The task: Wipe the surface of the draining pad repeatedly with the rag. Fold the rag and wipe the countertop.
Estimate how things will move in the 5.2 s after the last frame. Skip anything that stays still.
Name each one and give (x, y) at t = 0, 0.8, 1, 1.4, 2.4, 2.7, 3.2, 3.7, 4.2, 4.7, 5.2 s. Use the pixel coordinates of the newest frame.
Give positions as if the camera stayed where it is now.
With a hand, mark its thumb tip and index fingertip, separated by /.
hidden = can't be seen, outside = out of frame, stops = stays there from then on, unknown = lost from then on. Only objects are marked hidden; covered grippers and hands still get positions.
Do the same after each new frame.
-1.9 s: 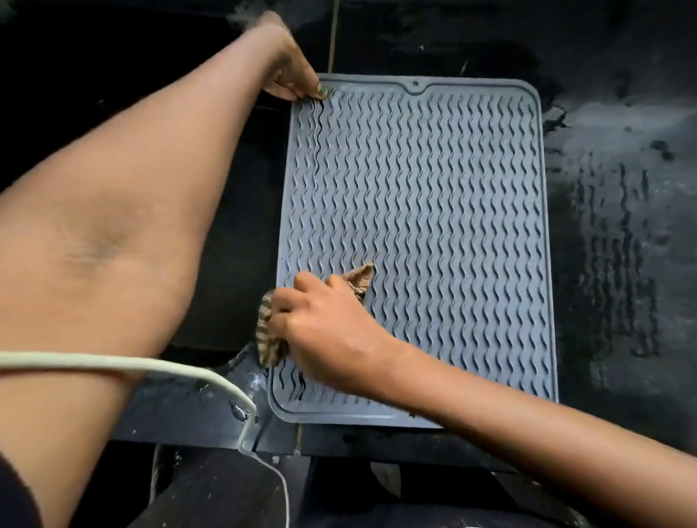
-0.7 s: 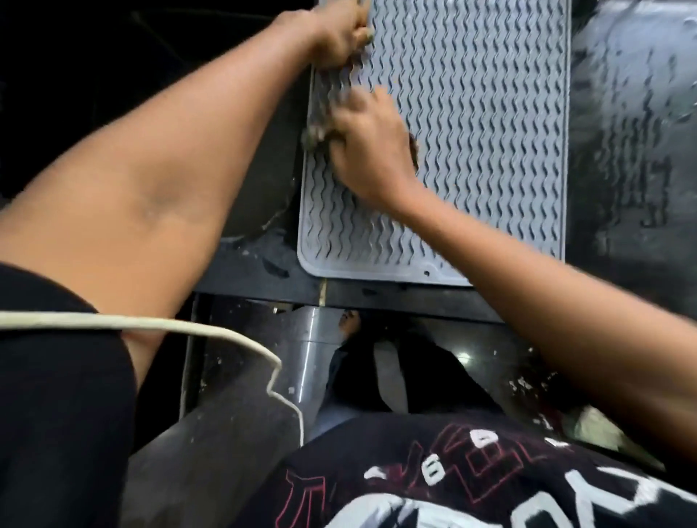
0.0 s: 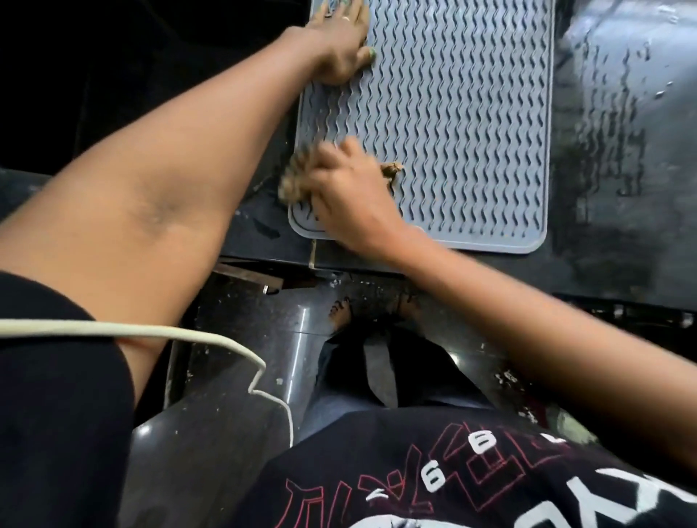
brown checked rag: (303, 176) (423, 142) (441, 102) (451, 84) (469, 88) (461, 154) (463, 69) outside outside outside outside
left hand: (366, 50)/(356, 19) (349, 36)/(406, 94) (397, 51)/(425, 81) (405, 26)/(424, 25) (464, 4)/(477, 24) (453, 58)/(409, 87) (449, 21)/(454, 46) (463, 29)/outside (465, 33)/outside (467, 36)/outside (465, 35)/outside
right hand: (317, 179)/(305, 178) (444, 132)/(437, 116) (467, 72)/(452, 65) (477, 23)/(492, 29) outside (457, 136)/(446, 100) (464, 74)/outside outside outside outside outside

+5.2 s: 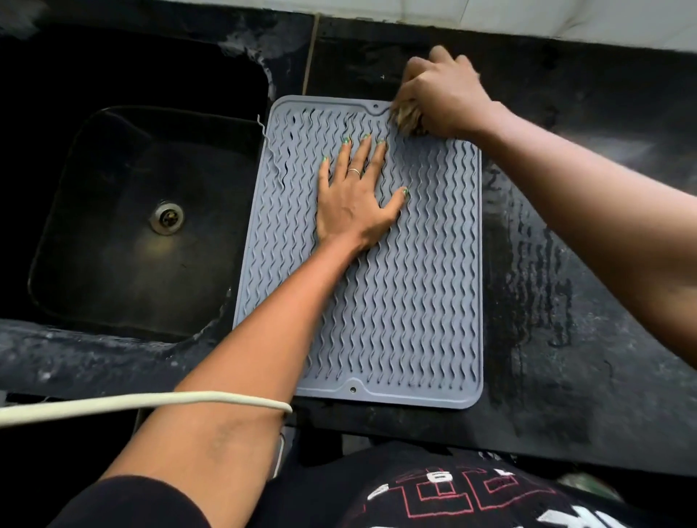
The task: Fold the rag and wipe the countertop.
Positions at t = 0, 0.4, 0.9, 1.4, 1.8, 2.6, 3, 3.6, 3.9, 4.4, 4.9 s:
brown checked rag: (409, 115) (495, 112) (461, 161) (488, 252) (464, 269) (302, 400) (307, 400) (439, 413) (266, 396) (459, 408) (230, 388)
left hand: (402, 188)/(379, 139) (403, 190)/(380, 142) (428, 202)/(432, 160) (430, 205)/(436, 164) (432, 225)/(442, 186) (367, 302)/(392, 243) (359, 309)/(383, 240) (365, 302)/(384, 240) (371, 300)/(385, 241) (384, 283)/(382, 244) (366, 250)/(334, 216)
right hand: (424, 110)/(397, 97) (513, 129)/(496, 107) (485, 176)/(479, 147) (505, 246)/(481, 237) (480, 277)/(475, 260) (318, 394)/(285, 368) (324, 385)/(300, 377) (438, 419)/(417, 405) (274, 376)/(257, 366) (492, 415)/(461, 410) (364, 220)/(356, 181)

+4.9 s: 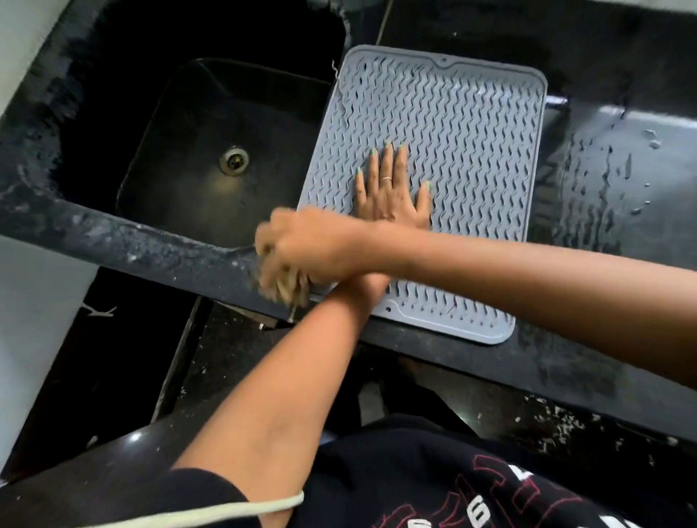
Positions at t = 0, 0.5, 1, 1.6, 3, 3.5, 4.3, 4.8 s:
brown checked rag: (283, 280) (390, 94) (310, 177) (333, 121) (448, 27) (442, 54) (430, 19) (489, 120)
left hand: (418, 186)/(391, 154) (410, 175)/(398, 139) (388, 228)/(355, 193) (383, 218)/(353, 182) (363, 106)/(368, 99) (361, 16)/(391, 41) outside (469, 78)/(467, 42)
right hand: (425, 138)/(421, 108) (411, 79)/(381, 85) (320, 160)/(295, 171) (355, 102)/(323, 114) outside outside outside (618, 87)/(633, 67)

